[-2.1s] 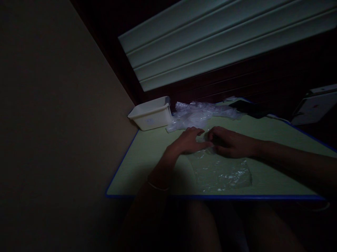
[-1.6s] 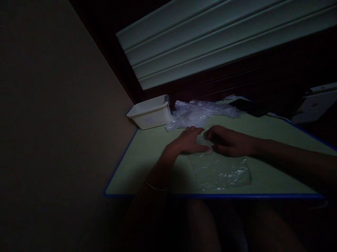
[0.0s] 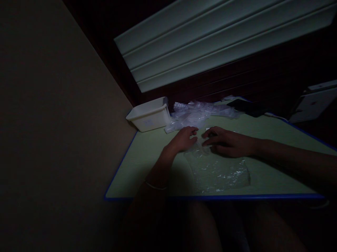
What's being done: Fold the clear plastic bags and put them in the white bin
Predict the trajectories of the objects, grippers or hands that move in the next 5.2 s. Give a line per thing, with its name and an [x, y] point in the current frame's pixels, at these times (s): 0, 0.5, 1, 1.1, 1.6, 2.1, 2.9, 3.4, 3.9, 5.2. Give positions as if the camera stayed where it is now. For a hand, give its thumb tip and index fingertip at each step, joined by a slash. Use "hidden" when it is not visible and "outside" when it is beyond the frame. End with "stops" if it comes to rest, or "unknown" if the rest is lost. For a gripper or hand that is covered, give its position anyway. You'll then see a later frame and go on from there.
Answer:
left hand: [197, 138]/[199, 130] [201, 135]/[199, 128] [199, 138]/[198, 128] [198, 137]/[199, 128] [199, 138]/[199, 128] [203, 146]/[199, 129] [203, 143]/[202, 134] [205, 150]/[207, 150] [205, 151]/[207, 151] [206, 152]/[212, 140]
right hand: [214, 150]/[203, 147] [214, 150]/[203, 147] [214, 150]/[203, 147] [214, 150]/[203, 147] [214, 149]/[203, 147] [214, 149]/[202, 147] [215, 149]/[206, 149] [216, 132]/[210, 132] [213, 130]/[210, 129] [213, 129]/[210, 122]

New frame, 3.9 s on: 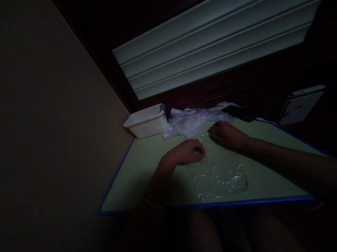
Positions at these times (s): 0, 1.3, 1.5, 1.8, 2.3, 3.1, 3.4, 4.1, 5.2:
left hand: [203, 157]/[205, 157] [203, 157]/[209, 145] [203, 158]/[208, 146] [203, 158]/[207, 145] [203, 156]/[202, 147] [195, 146]/[196, 143] [198, 148]/[205, 142] [200, 147]/[202, 148] [197, 151]/[203, 150]
right hand: [209, 135]/[207, 134] [210, 134]/[206, 127] [210, 135]/[206, 128] [211, 136]/[206, 129] [209, 140]/[203, 130] stops

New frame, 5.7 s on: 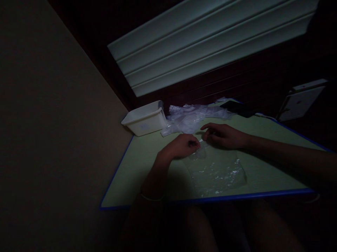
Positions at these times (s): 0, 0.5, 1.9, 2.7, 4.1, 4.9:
left hand: [195, 148]/[201, 148] [196, 149]/[200, 150] [196, 150]/[201, 152] [197, 146]/[203, 145] [197, 149]/[203, 140] [197, 149]/[203, 140]
right hand: [209, 138]/[201, 131] [209, 139]/[201, 132] [209, 141]/[202, 141] [209, 141]/[200, 137] [216, 139]/[215, 144] [229, 134]/[234, 134]

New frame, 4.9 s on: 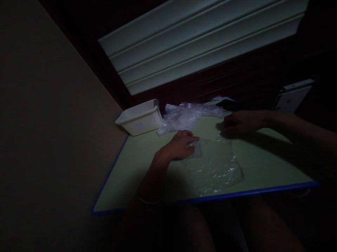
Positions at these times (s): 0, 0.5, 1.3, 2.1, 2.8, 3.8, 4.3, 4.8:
left hand: [194, 148]/[200, 139] [195, 148]/[200, 139] [195, 147]/[202, 139] [216, 154]/[207, 149] [231, 161]/[209, 147] [201, 141]/[204, 136] [196, 146]/[202, 141] [200, 144]/[203, 143]
right hand: [225, 132]/[230, 132] [219, 131]/[224, 131] [209, 134]/[211, 132] [210, 137]/[214, 135] [212, 136]/[212, 132] [211, 144]/[209, 139] [211, 144]/[209, 140] [209, 132]/[209, 130]

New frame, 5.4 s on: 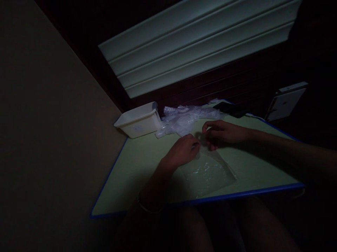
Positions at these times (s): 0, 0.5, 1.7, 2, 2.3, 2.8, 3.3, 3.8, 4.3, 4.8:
left hand: [200, 146]/[203, 147] [201, 145]/[202, 145] [207, 148]/[210, 145] [207, 148]/[211, 145] [207, 148]/[211, 145] [207, 148]/[211, 145] [208, 148]/[211, 145] [185, 136]/[187, 137] [184, 142]/[182, 146] [183, 141]/[182, 145]
right hand: [204, 135]/[204, 134] [225, 152]/[209, 139] [243, 179]/[219, 161] [241, 170]/[219, 152] [254, 186]/[225, 167] [247, 177]/[222, 157] [267, 199]/[230, 174] [197, 135]/[199, 136] [198, 142]/[202, 143] [199, 142]/[201, 144]

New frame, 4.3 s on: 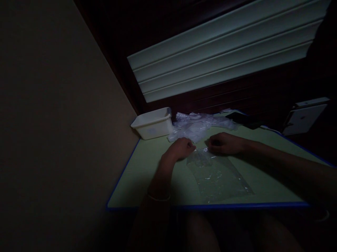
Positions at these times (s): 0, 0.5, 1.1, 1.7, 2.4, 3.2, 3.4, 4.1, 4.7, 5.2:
left hand: [195, 147]/[193, 151] [195, 147]/[193, 150] [198, 146]/[197, 149] [206, 148]/[202, 150] [207, 149]/[204, 150] [205, 147]/[205, 142] [204, 147]/[205, 141] [205, 145]/[205, 140] [206, 149]/[203, 143] [208, 147]/[205, 146]
right hand: [210, 149]/[213, 151] [211, 149]/[213, 151] [211, 150]/[216, 151] [210, 148]/[209, 147] [209, 150]/[208, 148] [207, 148]/[210, 150] [207, 148]/[210, 150] [208, 147]/[209, 149] [208, 143]/[209, 146] [207, 144]/[207, 145]

